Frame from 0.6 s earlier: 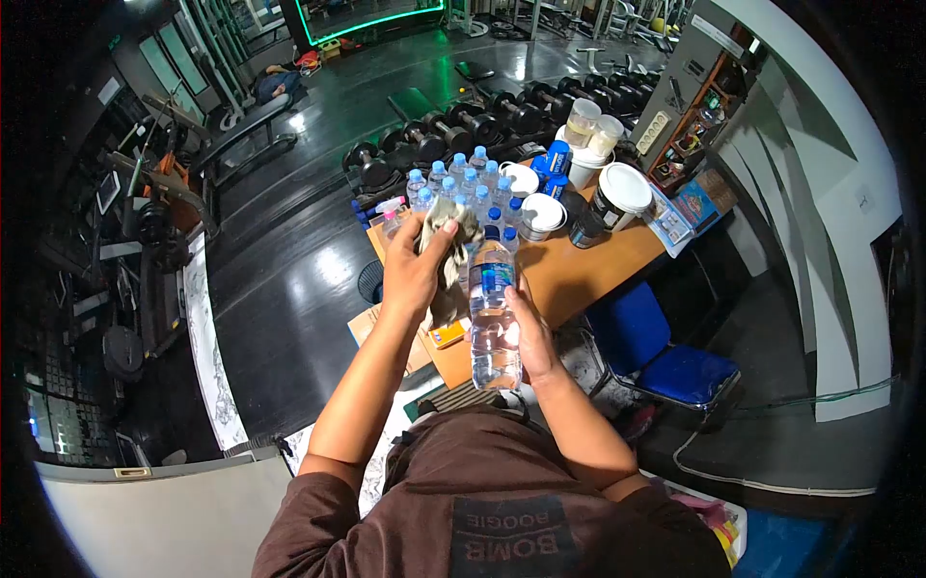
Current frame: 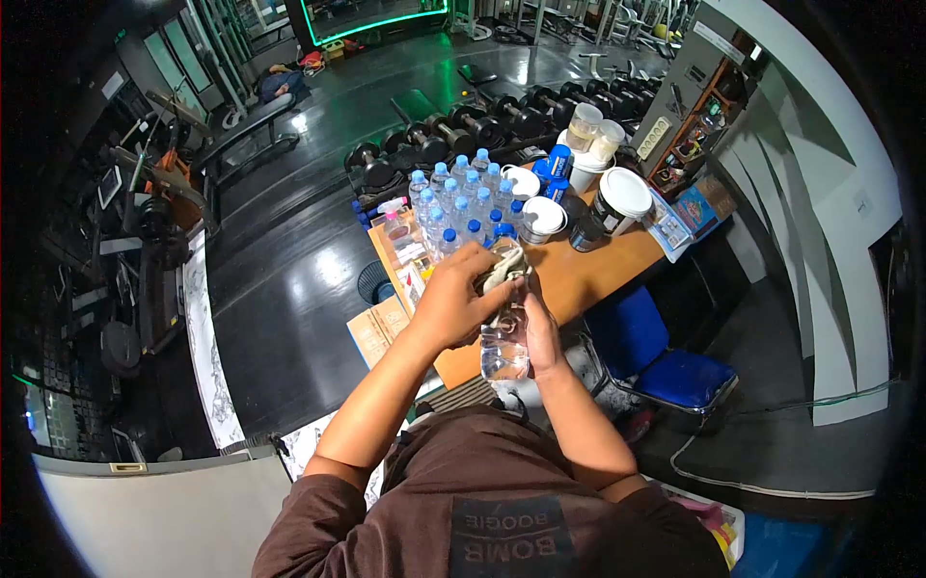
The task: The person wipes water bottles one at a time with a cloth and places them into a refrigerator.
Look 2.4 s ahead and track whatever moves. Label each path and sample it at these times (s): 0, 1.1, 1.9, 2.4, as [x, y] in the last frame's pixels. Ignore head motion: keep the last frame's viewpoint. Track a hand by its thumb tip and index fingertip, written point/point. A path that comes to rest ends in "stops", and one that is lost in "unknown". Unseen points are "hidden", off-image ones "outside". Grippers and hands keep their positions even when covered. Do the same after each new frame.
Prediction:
beige cloth: [503, 270] [480, 229] [487, 235] [495, 296]
left hand: [510, 283]/[502, 258] [492, 222]/[472, 221] [494, 232]/[477, 229] [502, 297]/[491, 283]

